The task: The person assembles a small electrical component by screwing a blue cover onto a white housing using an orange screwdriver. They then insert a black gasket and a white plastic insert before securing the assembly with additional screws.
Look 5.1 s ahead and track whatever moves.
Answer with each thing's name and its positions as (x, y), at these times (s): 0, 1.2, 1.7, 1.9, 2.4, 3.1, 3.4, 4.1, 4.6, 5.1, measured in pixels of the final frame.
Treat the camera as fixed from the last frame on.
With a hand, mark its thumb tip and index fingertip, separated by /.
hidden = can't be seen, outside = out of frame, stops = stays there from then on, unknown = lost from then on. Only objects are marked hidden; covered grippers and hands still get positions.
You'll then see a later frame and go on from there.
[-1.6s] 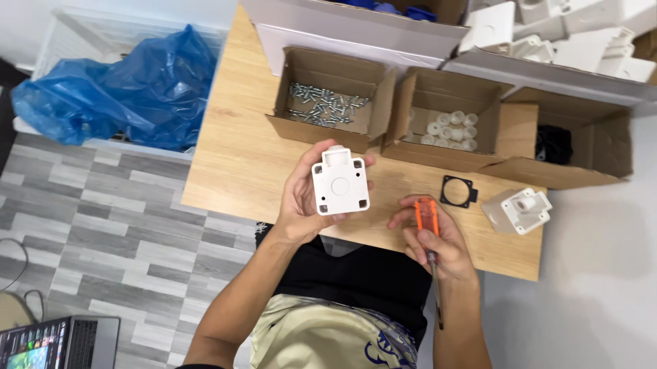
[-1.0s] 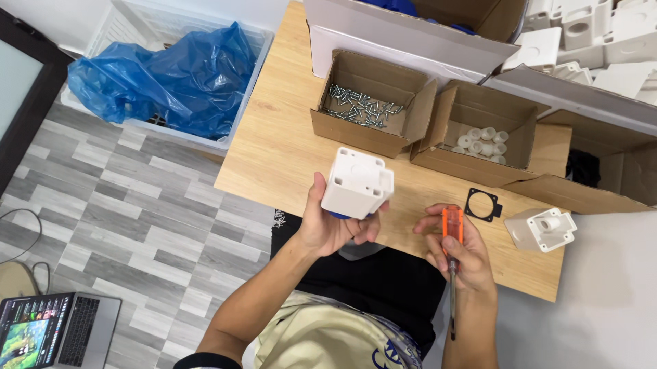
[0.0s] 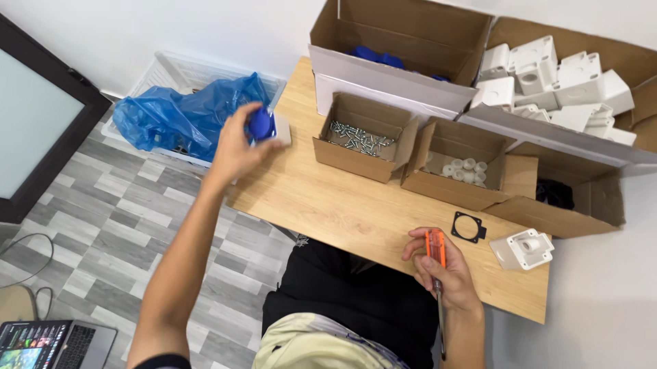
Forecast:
assembled white socket box with blue cover: (268, 127) hidden hidden hidden hidden hidden hidden (314, 66) (314, 66) hidden
orange-handled screwdriver: (438, 285) (436, 284) (436, 282) (435, 282) (436, 283) (433, 267) (426, 222) (391, 198) (390, 191) (390, 191)
blue socket cover with black core: hidden hidden hidden hidden hidden (434, 32) (354, 154) (374, 207) (393, 204) (407, 217)
left hand: (285, 143)/(263, 105) (412, 58)/(421, 15) (409, 87)/(427, 91) (407, 76)/(420, 82) (414, 75)/(433, 76) (431, 64)/(444, 14) (374, 185)/(359, 136) (391, 234)/(376, 188) (388, 217)/(394, 189) (395, 225)/(408, 200)
right hand: (421, 256)/(411, 234) (420, 253)/(408, 236) (425, 252)/(411, 236) (425, 252)/(411, 236) (426, 251)/(412, 236) (452, 227)/(434, 229) (472, 226)/(468, 216) (403, 213)/(415, 211) (413, 221)/(425, 208) (393, 234)/(420, 204)

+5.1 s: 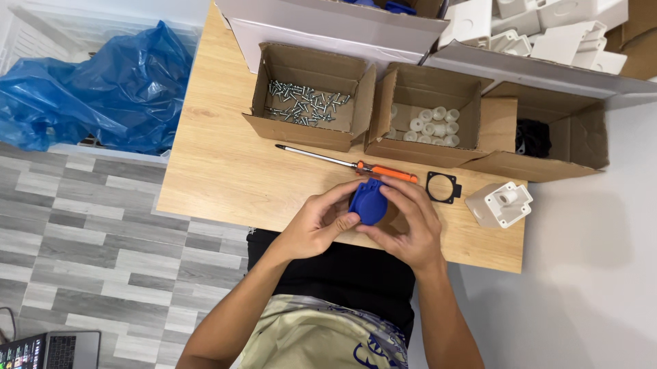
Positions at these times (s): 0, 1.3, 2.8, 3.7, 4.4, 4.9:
blue socket cover with black core: (369, 202) (361, 207) (369, 198) (361, 204) (344, 219) (359, 217)
black square gasket: (442, 188) (442, 188) (442, 188) (442, 188) (442, 189) (413, 228)
left hand: (355, 213)/(368, 180) (354, 208)/(368, 187) (377, 227)/(376, 177) (362, 229)/(362, 188) (342, 248)/(359, 201) (374, 239)/(363, 201)
right hand: (355, 225)/(382, 186) (353, 224)/(381, 189) (365, 214)/(385, 192) (404, 204)/(407, 187) (418, 213)/(428, 207) (393, 252)/(405, 239)

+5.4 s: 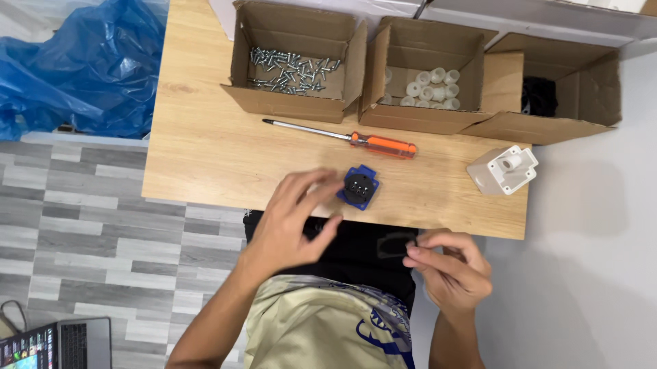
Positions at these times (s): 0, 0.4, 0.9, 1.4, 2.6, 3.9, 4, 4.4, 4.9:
blue socket cover with black core: (358, 188) (369, 187) (372, 184) (374, 183) (371, 183) (369, 182) (371, 181) stops
black square gasket: (396, 245) (393, 230) (387, 188) (376, 182) (371, 182) (369, 183) (371, 182) stops
left hand: (343, 217)/(343, 189) (361, 211)/(355, 189) (361, 204)/(369, 202) (354, 194)/(362, 199) (355, 202)/(360, 203) (358, 198)/(360, 168) (360, 203)/(361, 171) (364, 184)/(367, 177) (365, 178)/(366, 177)
right hand: (403, 257)/(416, 248) (402, 247)/(412, 240) (390, 203)/(396, 202) (380, 196)/(384, 194) (383, 196)/(382, 199) (385, 176)/(384, 171) (386, 176)/(385, 171) (390, 177)/(390, 175) (388, 180)/(391, 177)

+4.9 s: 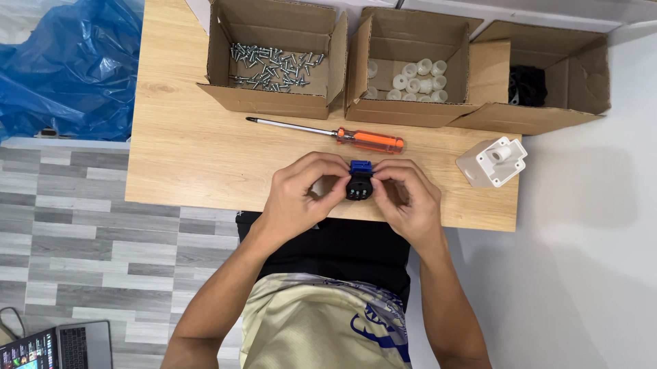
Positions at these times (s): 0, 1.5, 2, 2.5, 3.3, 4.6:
blue socket cover with black core: (359, 180) (354, 180) (345, 179) (339, 175) (322, 172) (299, 179)
black square gasket: (359, 182) (354, 180) (345, 179) (339, 175) (322, 172) (299, 178)
white plastic housing: (493, 163) (493, 163) (493, 163) (492, 163) (376, 187) (364, 185)
left hand: (349, 176)/(350, 176) (356, 200)/(355, 158) (345, 202)/(345, 152) (345, 194)/(337, 152) (344, 196)/(312, 148) (285, 193)/(300, 156)
right hand: (373, 177)/(376, 175) (387, 170)/(375, 165) (445, 179)/(456, 174) (457, 165)/(527, 144) (353, 207)/(391, 148) (349, 207)/(389, 166)

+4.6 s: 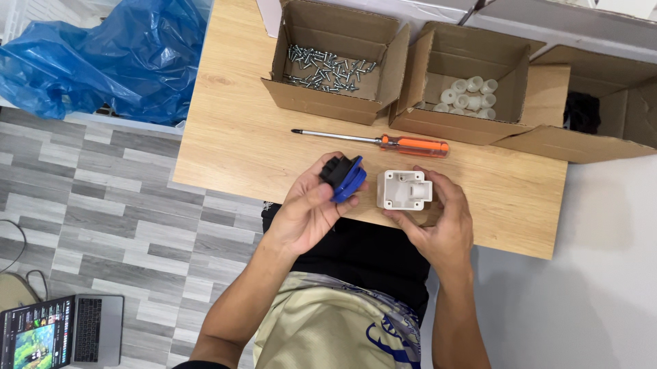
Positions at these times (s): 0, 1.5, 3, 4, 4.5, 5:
blue socket cover with black core: (344, 177) (413, 187) (411, 188) (388, 182) (386, 184) (363, 161)
white plastic housing: (403, 191) (408, 191) (407, 192) (381, 192) (379, 194) (373, 183)
left hand: (330, 188)/(347, 156) (405, 207)/(408, 168) (415, 216)/(420, 167) (389, 209)/(404, 162) (388, 210)/(401, 161) (368, 189)/(364, 141)
right hand: (385, 210)/(432, 174) (425, 196)/(429, 183) (422, 197)/(424, 189) (474, 82)/(469, 83) (472, 93)/(464, 89) (434, 170)/(450, 162)

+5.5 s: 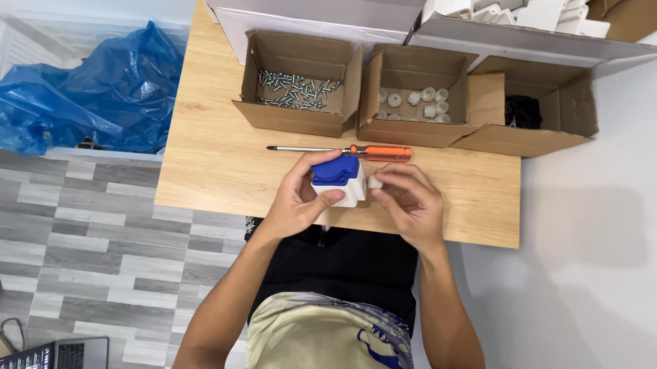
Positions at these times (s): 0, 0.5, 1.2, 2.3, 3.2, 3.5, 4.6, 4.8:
small white plastic insert: (375, 181) (368, 191) stops
left hand: (342, 194)/(336, 152) (347, 200)/(342, 158) stops
right hand: (375, 191)/(379, 174) (364, 194)/(368, 183) (364, 194)/(366, 186) (366, 195)/(368, 190) (365, 198)/(365, 193) (365, 193)/(367, 186) (370, 191)/(367, 180) (365, 188)/(365, 181)

